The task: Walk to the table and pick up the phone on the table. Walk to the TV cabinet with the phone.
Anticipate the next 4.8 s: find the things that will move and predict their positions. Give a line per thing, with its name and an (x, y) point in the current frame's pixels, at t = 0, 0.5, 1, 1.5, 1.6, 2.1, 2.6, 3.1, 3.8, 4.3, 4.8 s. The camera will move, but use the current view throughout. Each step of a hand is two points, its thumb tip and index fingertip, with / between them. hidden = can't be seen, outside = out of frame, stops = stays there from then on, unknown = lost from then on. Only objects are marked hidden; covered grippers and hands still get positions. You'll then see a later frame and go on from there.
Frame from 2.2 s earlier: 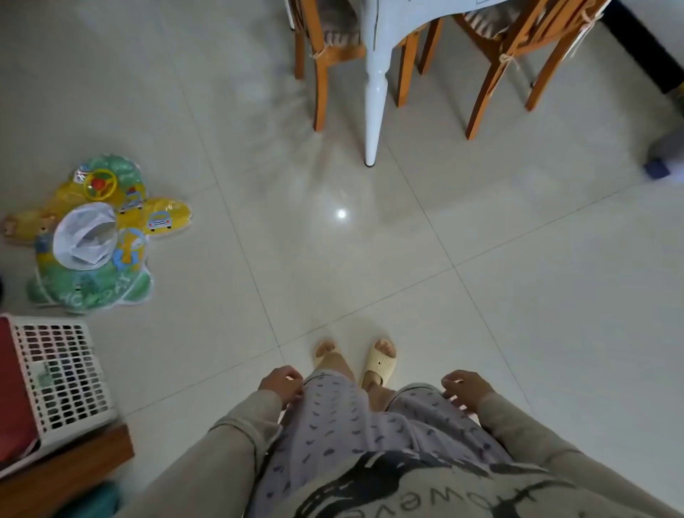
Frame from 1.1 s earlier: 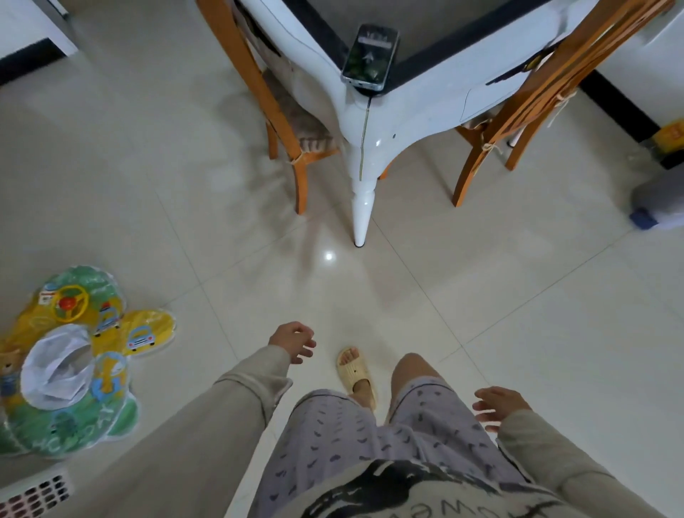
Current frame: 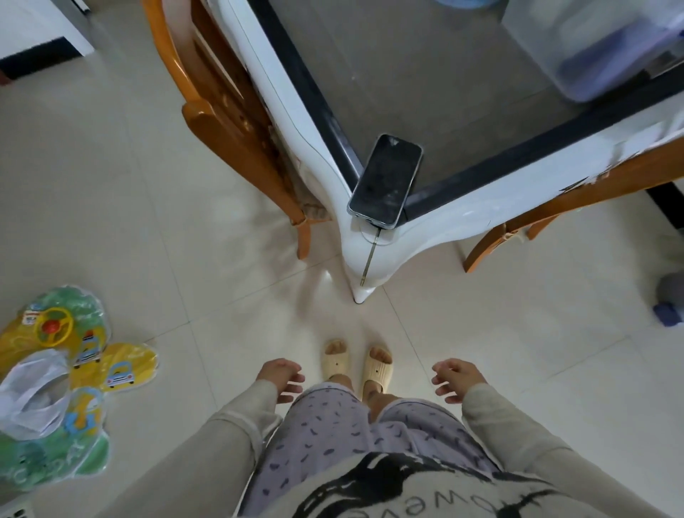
black smartphone: (386, 181) (387, 181) (381, 202) (319, 296) (305, 323) (285, 364) (357, 346) (472, 426) outside outside outside
left hand: (297, 370)/(300, 371) (366, 185)/(348, 187) (391, 221)/(376, 216) (325, 325)/(321, 305) (312, 350)/(307, 329) (280, 384)/(273, 368) (346, 359)/(346, 338) (460, 438)/(465, 421) outside outside outside
right hand: (437, 369)/(432, 371) (439, 377)/(434, 379) (453, 399)/(449, 401) (452, 384)/(448, 388) (451, 384)/(447, 387) (481, 392)/(473, 391) outside outside outside outside outside

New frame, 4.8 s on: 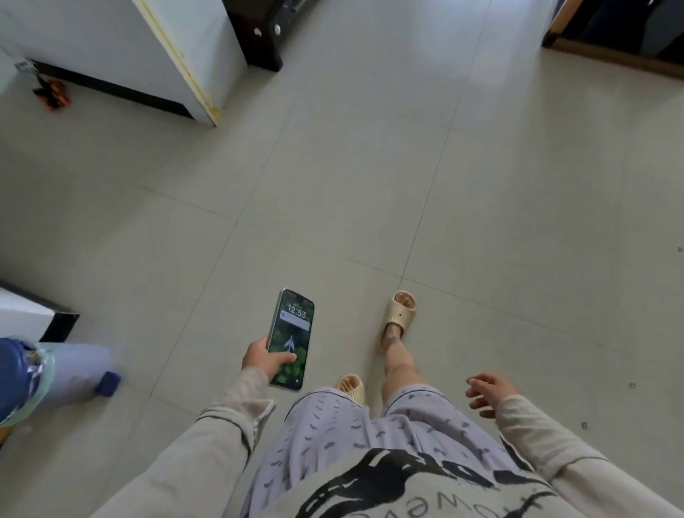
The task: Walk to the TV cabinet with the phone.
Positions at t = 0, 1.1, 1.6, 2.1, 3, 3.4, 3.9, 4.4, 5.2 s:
black smartphone: (290, 339) (326, 135) (345, 36) (344, 31) outside outside outside outside outside
left hand: (291, 360)/(283, 348) (329, 140)/(321, 144) (347, 40)/(339, 46) (354, 30)/(344, 42) outside outside outside outside outside
right hand: (470, 383)/(464, 385) (475, 143)/(468, 152) (472, 68)/(469, 68) outside outside outside outside outside outside

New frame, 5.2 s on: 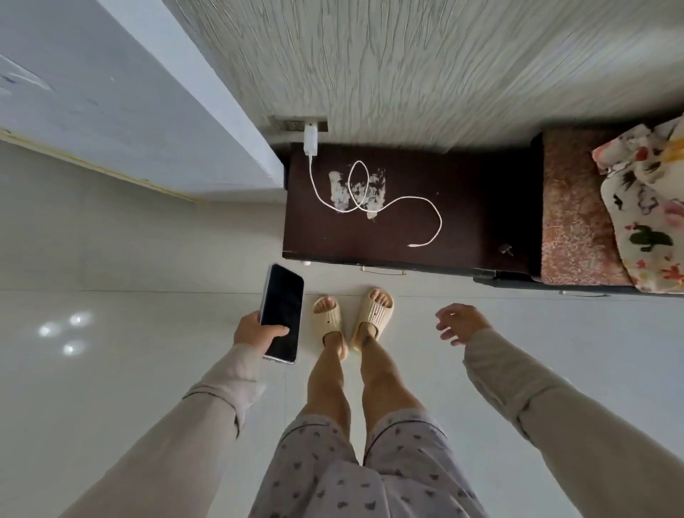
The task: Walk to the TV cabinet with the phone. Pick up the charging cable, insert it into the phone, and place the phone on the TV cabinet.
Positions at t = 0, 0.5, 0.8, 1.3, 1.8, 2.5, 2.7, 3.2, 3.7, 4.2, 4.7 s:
black smartphone: (281, 313) (321, 257) (318, 253) (313, 238) (316, 234) (312, 238) (310, 238) (316, 229) (308, 211) (345, 206) (353, 219)
white charging cable: (369, 208) (367, 211) (367, 213) (341, 210) (339, 215) (336, 219) (337, 219) (341, 218) (350, 220) (372, 216) (373, 224)
left hand: (286, 332)/(277, 324) (326, 270)/(322, 263) (323, 264)/(320, 258) (321, 241)/(318, 240) (325, 231)/(326, 228) (324, 242)/(322, 239) (317, 236)/(319, 235) (325, 231)/(325, 229) (321, 218)/(319, 211) (352, 220)/(351, 210) (359, 233)/(357, 224)
right hand: (443, 318)/(437, 320) (419, 251)/(414, 253) (415, 247)/(414, 243) (371, 251)/(371, 255) (335, 248)/(328, 253) (328, 250)/(325, 260) (325, 253)/(325, 266) (332, 256)/(331, 269) (347, 269)/(345, 271) (399, 233)/(389, 233) (397, 244)/(394, 238)

